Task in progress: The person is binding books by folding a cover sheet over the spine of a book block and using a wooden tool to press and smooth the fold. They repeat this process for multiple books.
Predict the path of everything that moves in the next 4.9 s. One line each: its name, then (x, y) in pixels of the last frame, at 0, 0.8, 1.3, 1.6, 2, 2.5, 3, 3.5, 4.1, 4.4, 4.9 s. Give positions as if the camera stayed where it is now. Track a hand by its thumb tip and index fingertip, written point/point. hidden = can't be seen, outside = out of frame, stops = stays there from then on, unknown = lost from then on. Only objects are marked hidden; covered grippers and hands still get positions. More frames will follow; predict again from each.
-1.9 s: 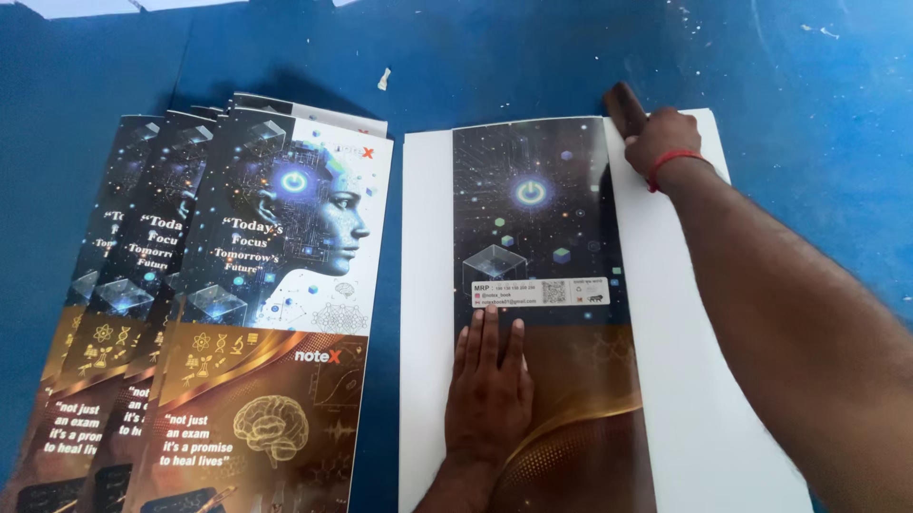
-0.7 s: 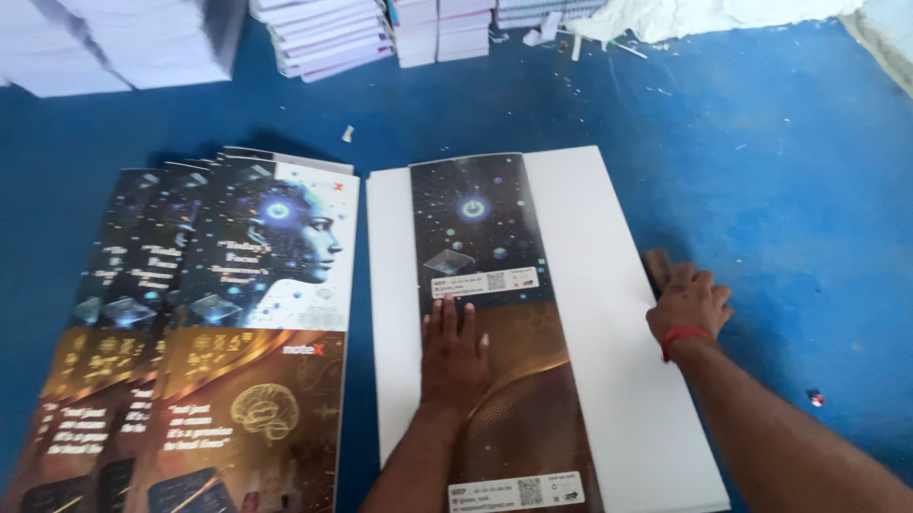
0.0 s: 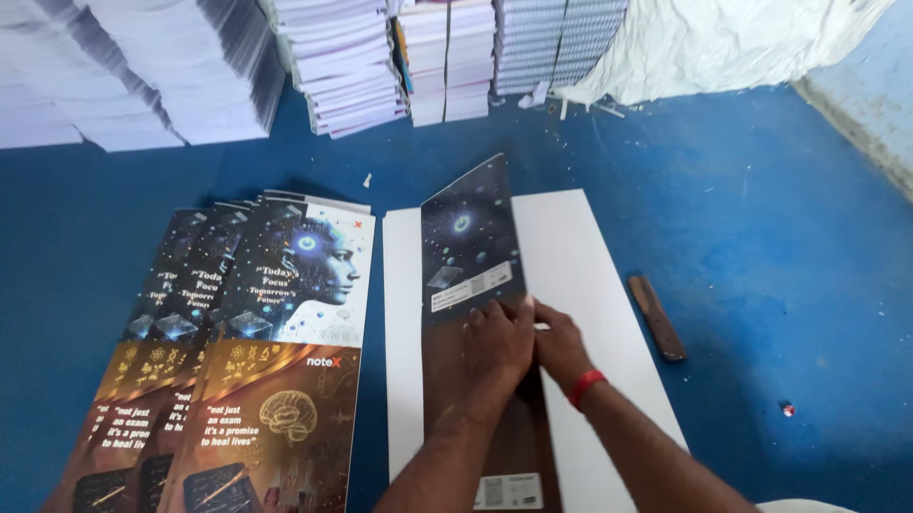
printed notebook cover with white pages: (482, 328) (426, 322) (352, 324) (322, 319) (291, 330) stops
printed notebook cover with white pages: (573, 292) (573, 292) (573, 292) (573, 292) (573, 292) (573, 292) (506, 342) (517, 343) (519, 348) (514, 346) (520, 322)
left hand: (526, 303)/(493, 306) (430, 275)/(422, 259) (343, 306)/(319, 277) (281, 292)/(273, 284) (253, 315)/(255, 304) (355, 350)/(348, 317) (409, 364)/(390, 338) (420, 368)/(408, 359) (427, 354)/(413, 358) (426, 347)/(406, 346) (443, 333)/(429, 321)
right hand: (520, 326)/(511, 302) (554, 368)/(560, 339) (603, 390)/(649, 347) (596, 377)/(648, 350) (599, 371)/(649, 351) (600, 370)/(649, 348) (610, 358)/(657, 321) (648, 341)/(668, 304) (658, 324)/(667, 293) (610, 296)/(628, 292) (536, 322)/(509, 303)

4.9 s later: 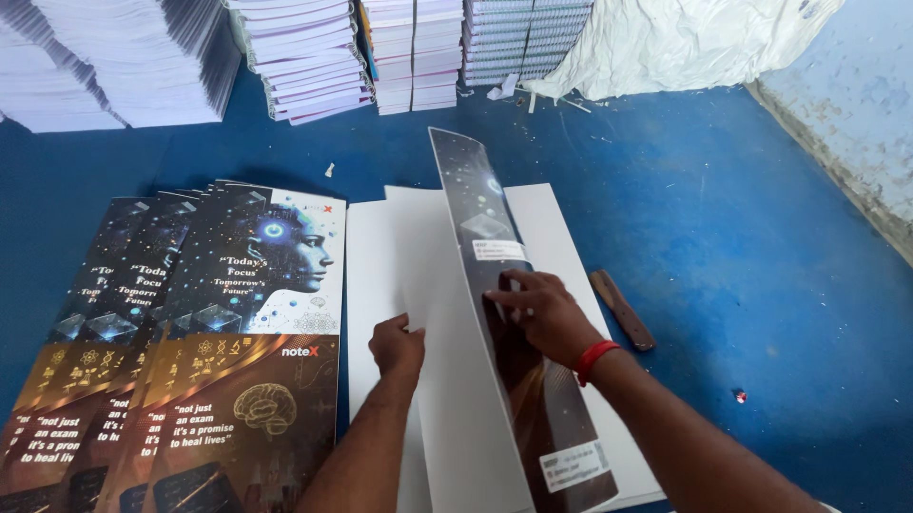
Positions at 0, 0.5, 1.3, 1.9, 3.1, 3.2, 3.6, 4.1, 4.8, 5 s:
printed notebook cover with white pages: (506, 313) (487, 309) (475, 313) (474, 314) (465, 316) stops
left hand: (421, 329)/(407, 317) (408, 326)/(405, 323) (416, 322)/(408, 329) (415, 323)/(405, 328) (406, 328)/(396, 327) (405, 329)/(393, 328) (405, 335)/(394, 331) (426, 328)/(429, 312) stops
right hand: (520, 314)/(492, 296) (455, 349)/(475, 275) (440, 357)/(461, 289) (436, 358)/(457, 290) (444, 379)/(451, 294) (444, 381)/(450, 295) (442, 380)/(449, 296) (445, 368)/(449, 295) (514, 314)/(507, 290) (585, 300)/(587, 272)

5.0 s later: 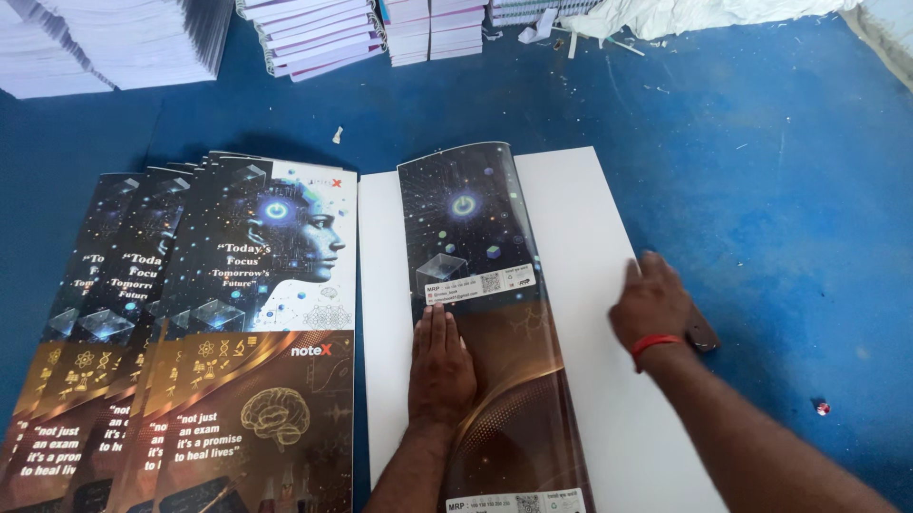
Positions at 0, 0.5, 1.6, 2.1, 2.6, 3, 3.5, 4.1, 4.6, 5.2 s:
dark wooden folding tool: (685, 306) (673, 296) (523, 307) (529, 337) (537, 360) (542, 383) (552, 425) (568, 474) (573, 506) outside
left hand: (460, 340)/(446, 313) (460, 340)/(446, 313) (464, 346)/(460, 309) (464, 344)/(461, 308) (464, 344)/(461, 308) (464, 344)/(460, 308) (467, 346)/(462, 310) (469, 343)/(465, 309) (469, 345)/(463, 311) (490, 347)/(461, 310)
right hand: (632, 294)/(635, 260) (672, 311)/(692, 293) (531, 316)/(520, 301) (537, 345)/(528, 327) (547, 361)/(541, 355) (550, 381)/(544, 374) (553, 413)/(544, 405) (572, 461)/(563, 457) (584, 507)/(574, 494) outside/(569, 508)

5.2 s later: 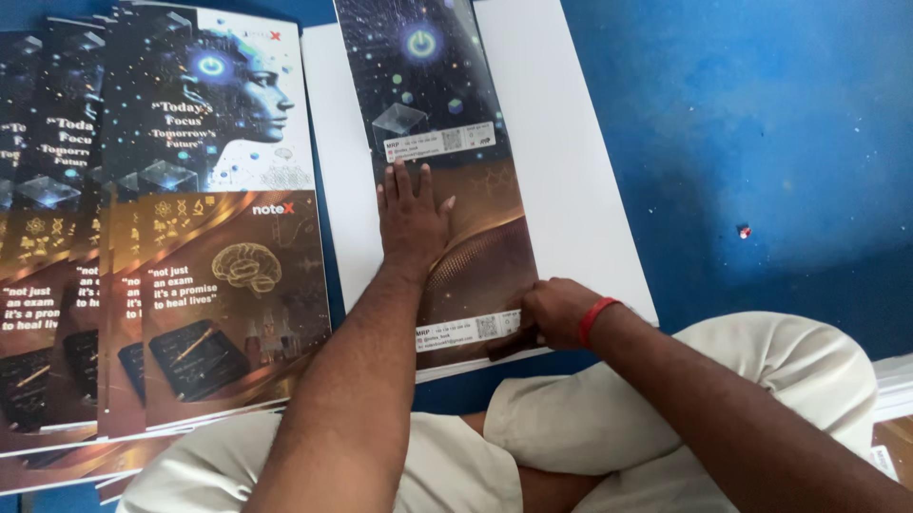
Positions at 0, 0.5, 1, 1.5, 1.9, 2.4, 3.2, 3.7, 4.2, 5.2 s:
dark wooden folding tool: (525, 338) (527, 344) (524, 305) (519, 232) (520, 193) (508, 156) (496, 112) (490, 95) (488, 83) (487, 37)
left hand: (452, 198)/(423, 163) (453, 198)/(424, 163) (449, 202)/(423, 166) (445, 206)/(422, 169) (438, 217)/(421, 177) (437, 214)/(418, 175) stops
right hand: (537, 338)/(524, 329) (538, 341)/(535, 337) (534, 303)/(514, 292) (528, 237)/(523, 230) (531, 194)/(523, 188) (515, 158)/(506, 150) (500, 116)/(494, 105) (495, 95)/(489, 86) (494, 85)/(491, 77) (492, 39)/(489, 31)

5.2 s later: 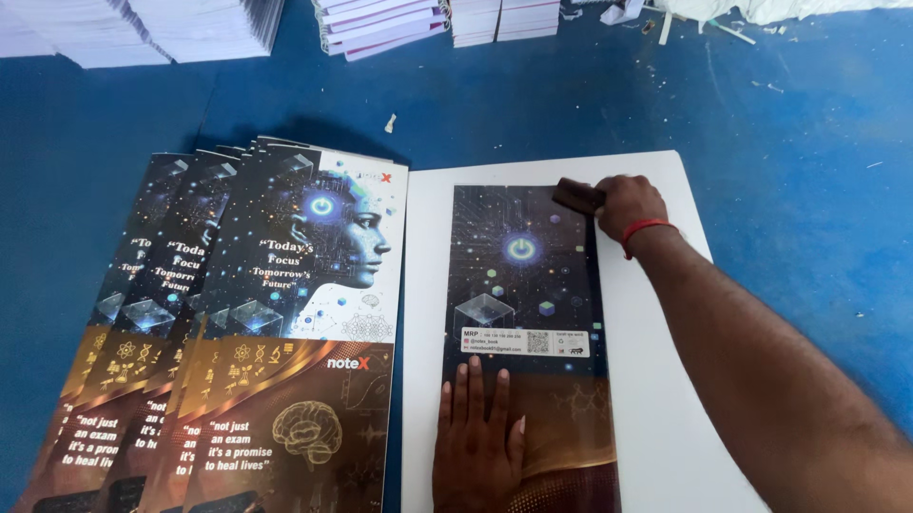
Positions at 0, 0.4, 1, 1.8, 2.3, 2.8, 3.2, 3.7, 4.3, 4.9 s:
dark wooden folding tool: (593, 202) (602, 192) (626, 208) (746, 311) (768, 331) stops
printed notebook cover with white pages: (526, 372) (526, 372) (526, 370) (526, 359) (528, 354) (528, 362) (502, 356) (439, 338) (376, 330) (306, 332)
left hand: (521, 418)/(499, 370) (521, 417)/(499, 369) (519, 417)/(499, 368) (522, 417)/(503, 367) (525, 414)/(506, 365) (564, 404)/(523, 370) (559, 329)/(536, 308) (457, 336)/(441, 263) (357, 356)/(329, 273) (434, 399)/(431, 355)
right hand: (601, 210)/(598, 200) (603, 203)/(607, 193) (618, 219)/(640, 215) (739, 330)/(767, 310) (653, 375)/(662, 359) (596, 410)/(599, 381) (572, 410)/(548, 380) (601, 420)/(590, 401) (687, 475)/(700, 414) (694, 479)/(711, 415)

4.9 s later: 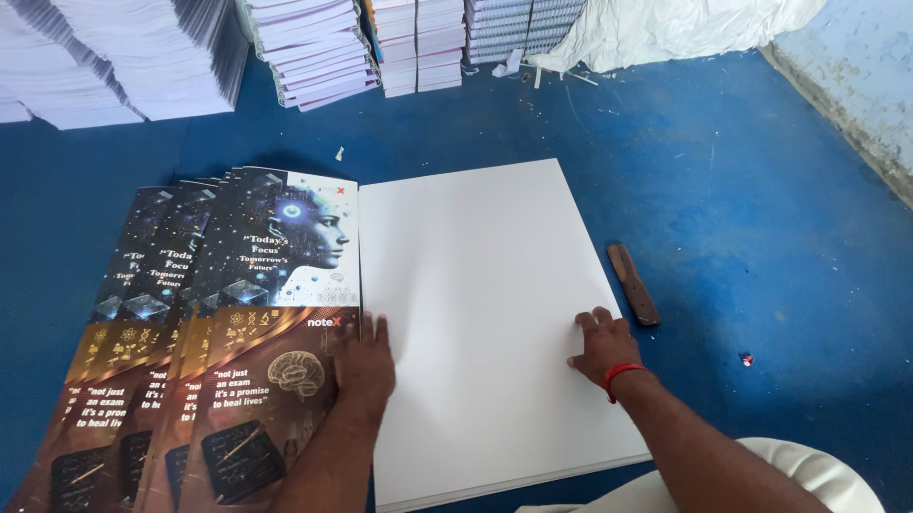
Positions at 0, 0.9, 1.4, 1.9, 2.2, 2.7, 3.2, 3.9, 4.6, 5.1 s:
printed notebook cover with white pages: (488, 309) (484, 310) (491, 306) (474, 310) (493, 289) (474, 277) (472, 279) (460, 284) stops
left hand: (382, 347)/(378, 315) (423, 354)/(375, 321) (402, 346)/(376, 334) (408, 324)/(402, 333) (427, 312)/(422, 310) (410, 302)/(410, 297) (408, 300)/(404, 301) (398, 296)/(394, 298) (405, 300)/(396, 300) (426, 297)/(427, 273)
right hand: (572, 363)/(579, 320) (589, 318)/(618, 292) (621, 283)/(634, 256) (553, 255)/(548, 253) (494, 298)/(482, 269) (452, 298)/(469, 239) (455, 306)/(473, 239) (443, 313)/(462, 250) stops

